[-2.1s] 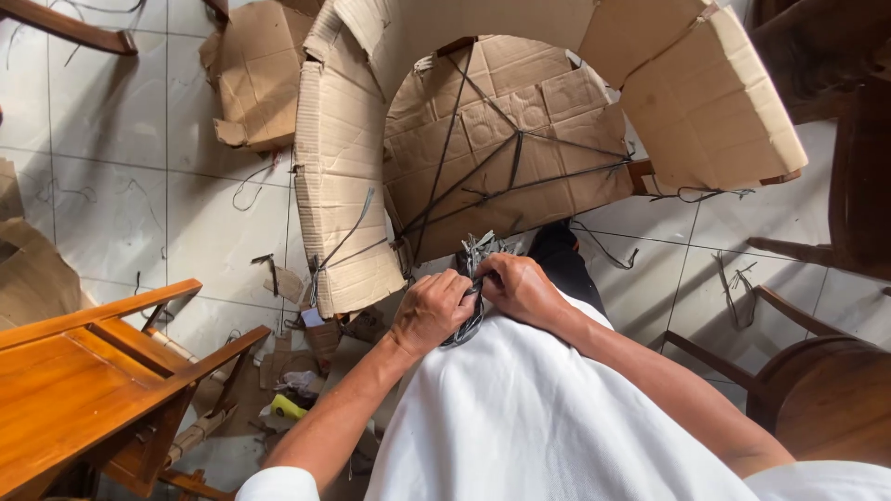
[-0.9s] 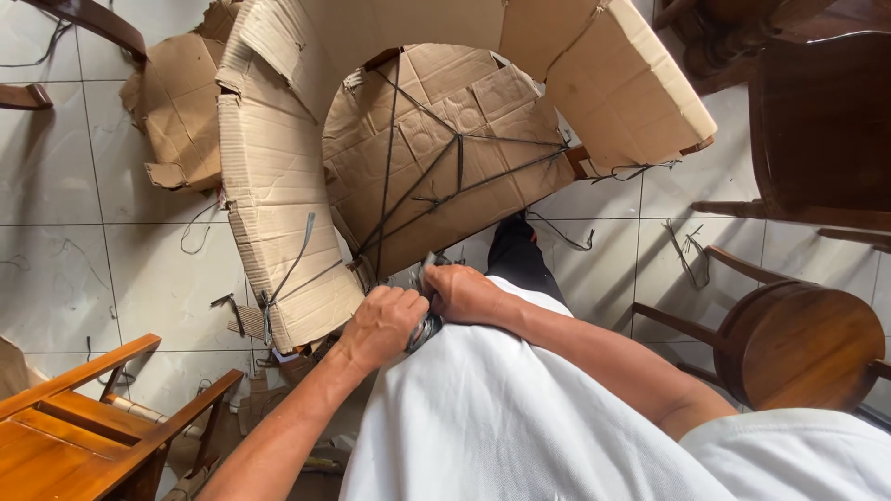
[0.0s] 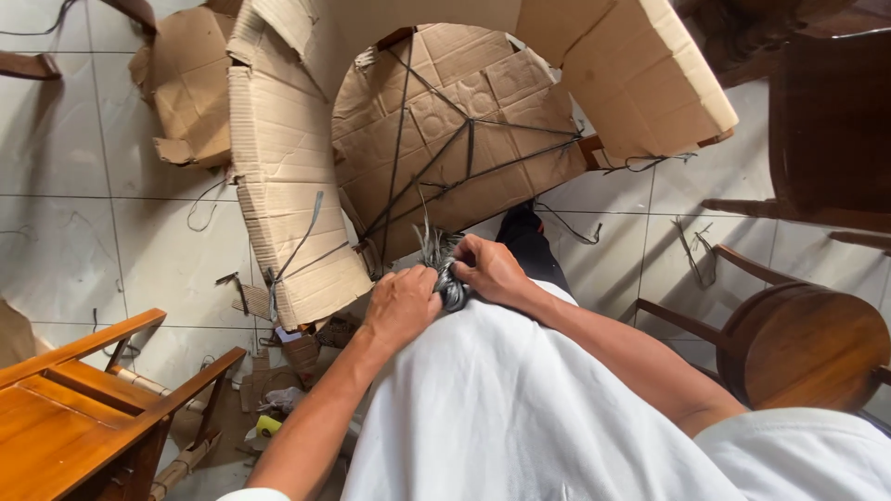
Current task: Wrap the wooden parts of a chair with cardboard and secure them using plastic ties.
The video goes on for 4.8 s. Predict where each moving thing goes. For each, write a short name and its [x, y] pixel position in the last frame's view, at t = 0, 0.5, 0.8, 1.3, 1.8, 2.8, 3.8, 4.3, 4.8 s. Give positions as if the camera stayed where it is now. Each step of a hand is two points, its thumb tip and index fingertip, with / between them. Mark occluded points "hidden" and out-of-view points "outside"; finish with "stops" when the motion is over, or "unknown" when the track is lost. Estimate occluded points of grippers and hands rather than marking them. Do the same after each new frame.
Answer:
bundle of dark plastic ties: [444, 276] [450, 253] [447, 221] [466, 232] [491, 181] [429, 191] [436, 188] [404, 196] [377, 170]
single dark plastic tie: hidden hidden hidden hidden hidden hidden hidden [490, 164] [602, 175]
left hand: [433, 295]/[427, 289] [439, 269]/[435, 274] [411, 229]/[420, 233] [369, 217]/[389, 233] [487, 230]/[471, 213] [421, 192]/[413, 181] [463, 208]/[449, 204] [411, 187]/[402, 185] [376, 157]/[369, 149]
right hand: [455, 269]/[458, 261] [465, 247]/[468, 253] [476, 232]/[474, 242] [511, 206]/[497, 213] [487, 217]/[486, 221] [456, 179]/[443, 182] [457, 168]/[457, 168] [512, 126]/[497, 152] [696, 65]/[663, 91]

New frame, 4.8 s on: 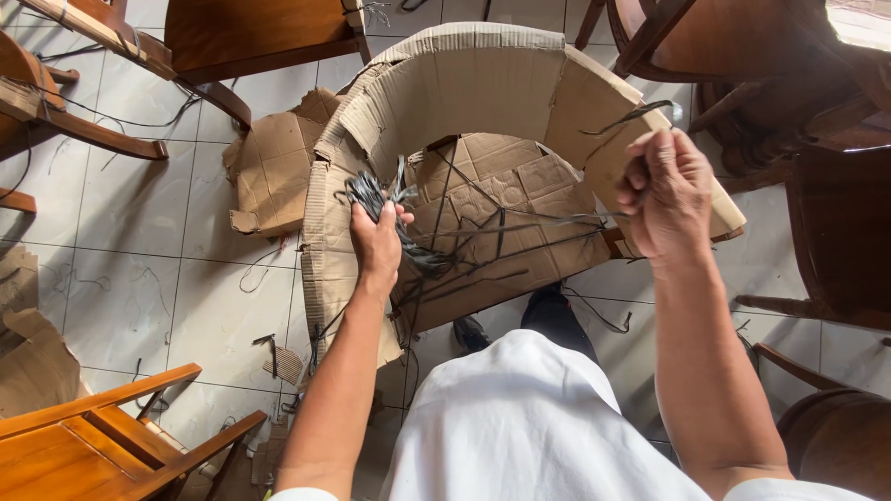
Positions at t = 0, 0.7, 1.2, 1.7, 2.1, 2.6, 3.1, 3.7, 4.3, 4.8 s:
bundle of dark plastic ties: [388, 216] [398, 180] [466, 206] stops
single dark plastic tie: [592, 220] [751, 232] [506, 295] [506, 306] [454, 344] [535, 310] [550, 178] [479, 273] [454, 272] [475, 293]
left hand: [388, 204]/[382, 197] [405, 172]/[396, 160] [499, 287]/[506, 295] [461, 333]/[462, 347] [456, 343]/[456, 358] [355, 312]/[327, 303] [348, 318]/[326, 316] [344, 311]/[345, 309] [355, 278]/[356, 272] [358, 305]/[373, 307]
right hand: [666, 128]/[640, 149] [826, 166]/[795, 158] [511, 288]/[512, 300] [551, 283]/[550, 278] [459, 349]/[457, 342] [531, 302]/[531, 312] [561, 171]/[536, 181] [484, 270]/[480, 271] [458, 273]/[459, 273] [493, 286]/[493, 288]

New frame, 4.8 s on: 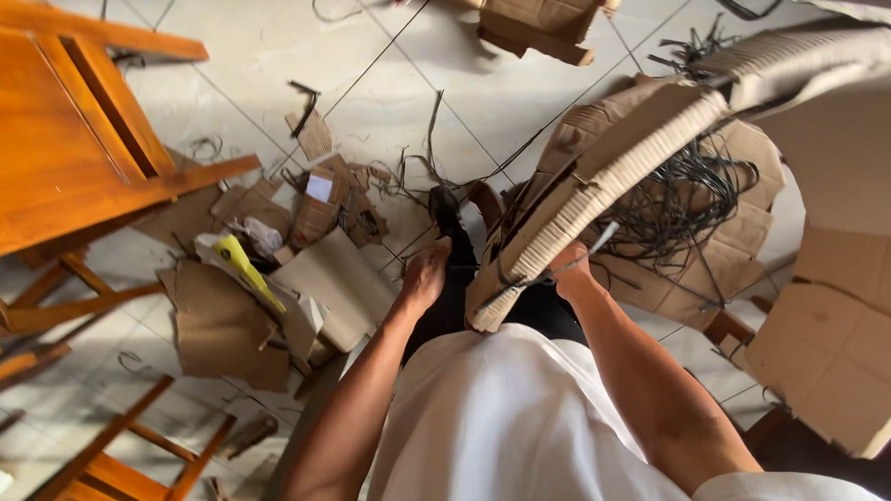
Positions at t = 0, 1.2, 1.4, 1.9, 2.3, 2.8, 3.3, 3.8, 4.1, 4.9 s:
single dark plastic tie: [536, 264] [482, 222] [482, 244] [494, 298] [517, 329] [512, 318] [511, 325] [517, 303] [516, 300] [539, 319]
left hand: [450, 239]/[451, 239] [434, 190]/[446, 199] [433, 223]/[444, 234] [489, 298]/[492, 308] [523, 315]/[511, 333] [538, 317]/[508, 348] [520, 310]/[506, 341] [511, 310]/[512, 324] [518, 314]/[510, 332] [537, 319]/[520, 334]
right hand: [561, 272]/[561, 275] [563, 262]/[559, 267] [569, 285]/[557, 288] [517, 311]/[514, 311] [529, 324]/[523, 312] [509, 321]/[505, 316] [509, 339]/[507, 320] [531, 278]/[528, 285] [531, 279]/[531, 274] [558, 316]/[565, 312]

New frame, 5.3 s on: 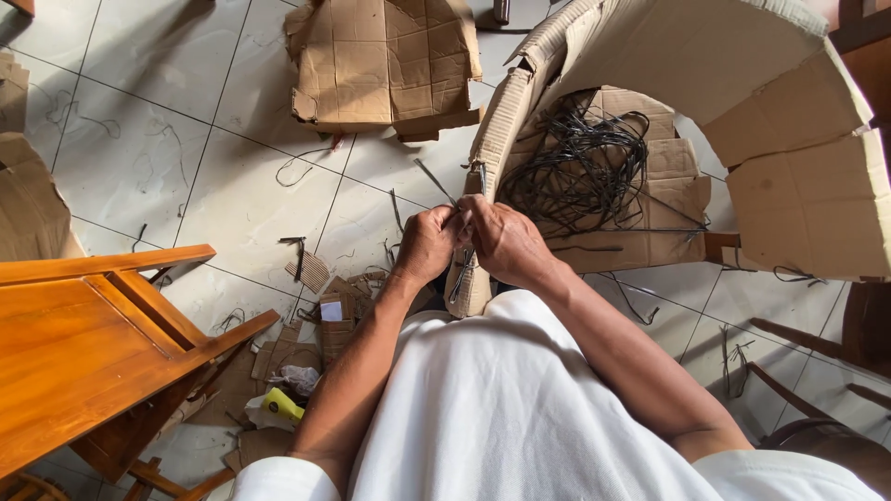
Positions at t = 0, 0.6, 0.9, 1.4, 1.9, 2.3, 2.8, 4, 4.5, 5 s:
single dark plastic tie: [459, 212] [450, 232] [447, 243] [453, 250] [456, 248] [461, 233] [479, 252] [491, 259] [488, 239] [486, 231]
left hand: [469, 216]/[468, 240] [452, 206]/[456, 229] [446, 203]/[450, 219] [463, 255]/[458, 248] [447, 245]/[439, 253] [423, 246]/[422, 256] [426, 208]/[427, 224] [459, 234]/[473, 244] [474, 243]/[482, 241] [473, 233]/[478, 246]
right hand: [473, 231]/[466, 201] [465, 241]/[455, 227] [460, 246]/[461, 242] [465, 241]/[464, 249] [476, 235]/[478, 238] [509, 222]/[510, 232] [525, 196]/[528, 219] [530, 217]/[527, 238] [484, 214]/[483, 217] [492, 234]/[493, 229]

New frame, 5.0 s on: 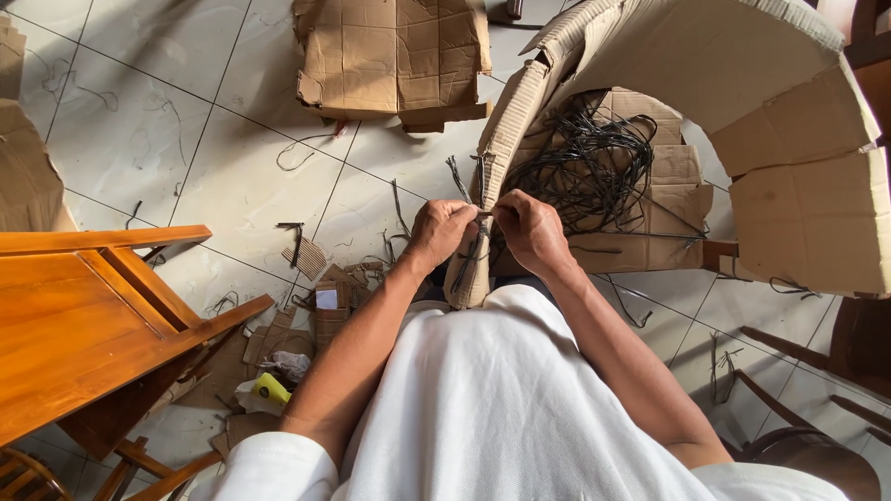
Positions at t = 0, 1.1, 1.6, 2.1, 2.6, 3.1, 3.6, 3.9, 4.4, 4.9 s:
single dark plastic tie: [483, 212] [472, 209] [475, 214] [484, 203] [459, 181] stops
single dark plastic tie: hidden hidden hidden hidden hidden hidden hidden hidden [551, 166] [731, 106]
left hand: [476, 212]/[480, 226] [468, 210]/[474, 209] [453, 222]/[457, 226] [451, 239]/[462, 238] [417, 227]/[408, 216] [482, 198]/[461, 184] [429, 188]/[409, 185] [407, 198]/[383, 196] [401, 194]/[378, 194] [424, 175]/[403, 169]
right hand: [496, 214]/[498, 209] [483, 210]/[469, 202] [490, 199]/[483, 189] [492, 176]/[496, 172] [574, 175]/[573, 139] [535, 283]/[530, 275] [550, 247]/[541, 245] [556, 185]/[550, 180] [557, 168]/[545, 166] [725, 134]/[745, 98]

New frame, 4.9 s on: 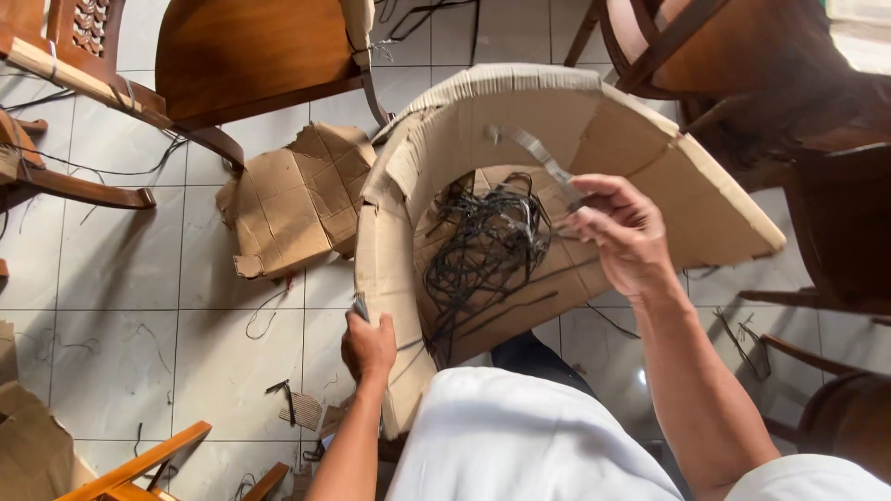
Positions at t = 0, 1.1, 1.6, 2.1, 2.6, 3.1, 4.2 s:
single dark plastic tie: [571, 195] [601, 308] [610, 343] [597, 347] [666, 340] [551, 334] [538, 279]
left hand: [386, 319]/[367, 321] [595, 379]/[588, 390] [535, 357]/[527, 386] [437, 363]/[433, 374] [351, 370]/[347, 384] [548, 342]/[560, 337] [543, 268]/[533, 271]
right hand: [577, 217]/[578, 185] [613, 309]/[610, 285] [698, 285]/[707, 266] [746, 287]/[759, 271] [870, 296]/[890, 286] [563, 361]/[561, 344] [750, 315]/[737, 309]

